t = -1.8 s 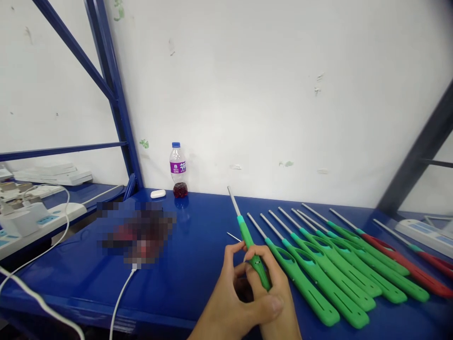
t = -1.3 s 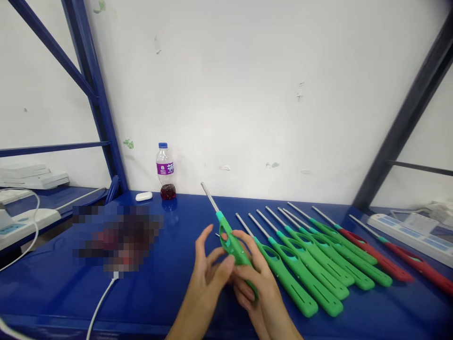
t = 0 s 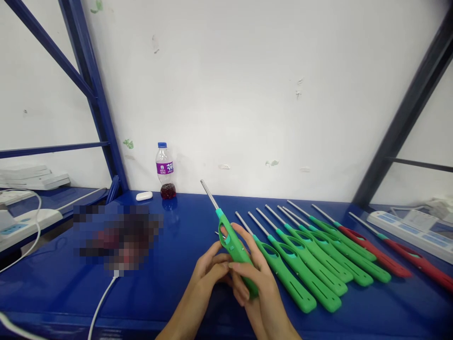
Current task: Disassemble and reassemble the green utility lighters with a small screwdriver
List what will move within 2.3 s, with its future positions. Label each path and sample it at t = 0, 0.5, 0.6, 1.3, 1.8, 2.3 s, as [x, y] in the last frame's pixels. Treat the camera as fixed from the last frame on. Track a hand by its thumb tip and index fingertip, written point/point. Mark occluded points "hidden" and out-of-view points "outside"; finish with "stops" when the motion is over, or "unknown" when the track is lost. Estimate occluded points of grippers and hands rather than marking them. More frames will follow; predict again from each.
green utility lighter: [232, 242] [219, 238] [219, 238] [219, 246] [217, 244] [218, 249]
left hand: [233, 256]/[238, 243] [217, 237]/[217, 239] [217, 237]/[215, 241] [218, 241]/[214, 258] [213, 236]/[206, 242] [213, 240]/[204, 255]
right hand: [230, 257]/[233, 229] [223, 248]/[218, 251] [227, 246]/[221, 256] [222, 254]/[224, 277] [222, 257]/[233, 283] [226, 257]/[223, 288]

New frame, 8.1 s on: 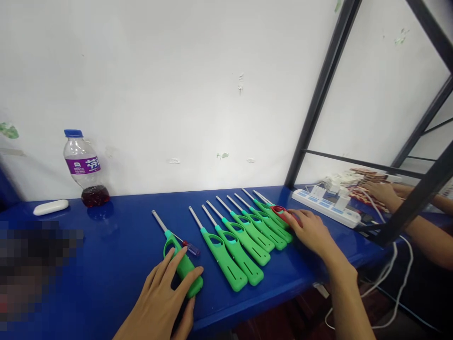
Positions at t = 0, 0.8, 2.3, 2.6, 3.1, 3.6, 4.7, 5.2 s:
green utility lighter: [178, 258] [168, 272] [163, 286] [163, 286] [164, 284] stops
small screwdriver: [185, 244] [192, 246] [213, 236] [207, 241] [208, 240] [208, 239] [208, 243] [209, 237]
left hand: [187, 296]/[202, 269] [160, 281]/[181, 264] [169, 286]/[179, 260] [170, 285]/[180, 260] stops

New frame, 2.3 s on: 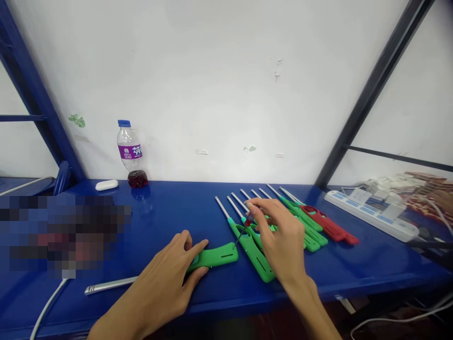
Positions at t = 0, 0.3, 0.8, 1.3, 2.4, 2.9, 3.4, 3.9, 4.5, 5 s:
right hand: [253, 207]/[246, 207] [245, 211]/[237, 213] [247, 209]/[236, 206] [245, 210]/[238, 209] [242, 217]/[237, 216] [248, 207]/[238, 202] [246, 209]/[240, 199] [243, 213]/[240, 210] [239, 216]/[234, 207] [238, 216]/[236, 210]

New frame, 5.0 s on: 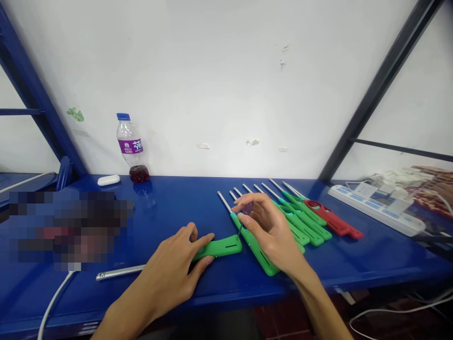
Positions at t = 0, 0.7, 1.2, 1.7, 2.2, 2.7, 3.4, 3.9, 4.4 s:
green utility lighter: [202, 251] [203, 252] [203, 250] [204, 248] [204, 248] [204, 248] [210, 250] [220, 226] [223, 235]
small screwdriver: [245, 217] [253, 232] [254, 234] [249, 233] [247, 232] [251, 225] [239, 228] [283, 228] [283, 234]
tiny screw: hidden hidden hidden hidden hidden [236, 234] [207, 239] stops
left hand: [209, 253]/[215, 236] [209, 253]/[214, 235] [207, 252]/[219, 232] [205, 252]/[229, 239] [205, 252]/[229, 238] [205, 253]/[229, 240] [203, 255]/[230, 244] [188, 240]/[200, 222] [185, 248]/[197, 252]
right hand: [242, 211]/[239, 204] [239, 239]/[238, 240] [241, 239]/[233, 237] [237, 237]/[232, 240] [236, 233]/[235, 238] [237, 226]/[237, 231] [225, 225]/[225, 230] [245, 222]/[248, 229] [246, 230]/[248, 230]

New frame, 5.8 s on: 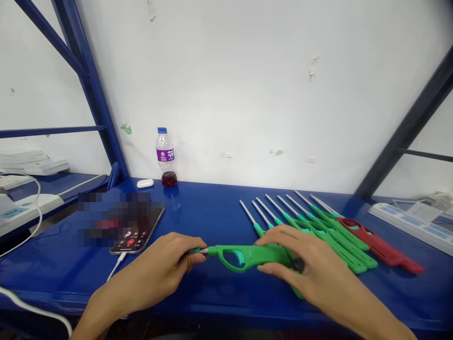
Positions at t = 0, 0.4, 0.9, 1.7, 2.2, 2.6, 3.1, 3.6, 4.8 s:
green utility lighter: [241, 257] [230, 267] [235, 270] [239, 274] [238, 275] [235, 275] [243, 277] [240, 276] [238, 275]
small screwdriver: [298, 265] [264, 275] [269, 253] [275, 271] [274, 271] [274, 272] [276, 271] [277, 269] [282, 274]
teal lighter trigger: hidden hidden [230, 267] [230, 269] [231, 270] [222, 246] hidden hidden hidden
clear lighter fuel tank: hidden hidden [254, 270] [253, 272] [252, 270] [252, 269] [254, 260] [252, 258] [247, 256]
metal lighter nozzle with tube: hidden hidden [196, 248] [172, 245] [174, 242] [194, 252] [186, 254] [186, 254] [175, 257]
left hand: [202, 250]/[209, 259] [201, 250]/[206, 258] [201, 246]/[208, 251] [219, 255]/[219, 265] [216, 254]/[218, 267] [212, 238]/[211, 244] [230, 253]/[246, 255] [215, 258]/[242, 257] [227, 246]/[232, 261]
right hand: [259, 261]/[257, 251] [237, 282]/[236, 259] [255, 240]/[254, 248] [260, 281]/[255, 272] [261, 277]/[257, 274] [262, 274]/[257, 274] [265, 267]/[258, 267] [269, 264]/[249, 262] [272, 264]/[239, 254]

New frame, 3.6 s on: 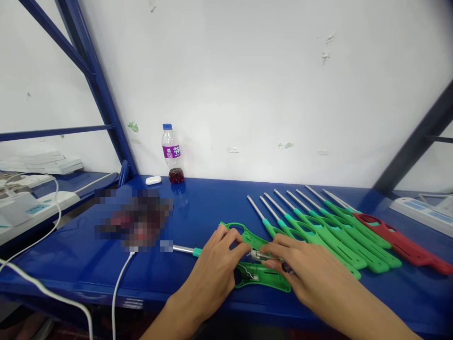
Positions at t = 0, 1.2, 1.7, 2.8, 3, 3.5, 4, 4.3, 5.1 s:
small screwdriver: [287, 268] [294, 274] [271, 257] [279, 265] [344, 280] [345, 277] [281, 262] [333, 262] [311, 252]
green lighter casing half: [251, 238] [251, 238] [251, 238] [251, 238] [251, 238] [251, 238] [251, 238] [250, 237] [259, 254]
clear lighter fuel tank: [260, 256] [256, 254] [245, 254] [251, 258] stops
metal lighter nozzle with tube: [193, 251] [182, 255] [196, 255] [203, 230] [215, 198] [214, 182] [211, 182] [216, 183] [216, 183]
left hand: [223, 255]/[251, 254] [235, 243]/[240, 259] [215, 232]/[218, 233] [200, 228]/[208, 223] [204, 197]/[212, 195] [217, 186]/[216, 180] [213, 188]/[211, 180] [222, 177]/[218, 166] [218, 245]/[229, 228]
right hand: [278, 262]/[258, 260] [282, 263]/[248, 252] [254, 252]/[245, 239] [266, 285]/[264, 266] [267, 286]/[265, 267] [264, 290]/[266, 266] [266, 265]/[266, 264] [267, 245]/[261, 244] [283, 243]/[286, 268]

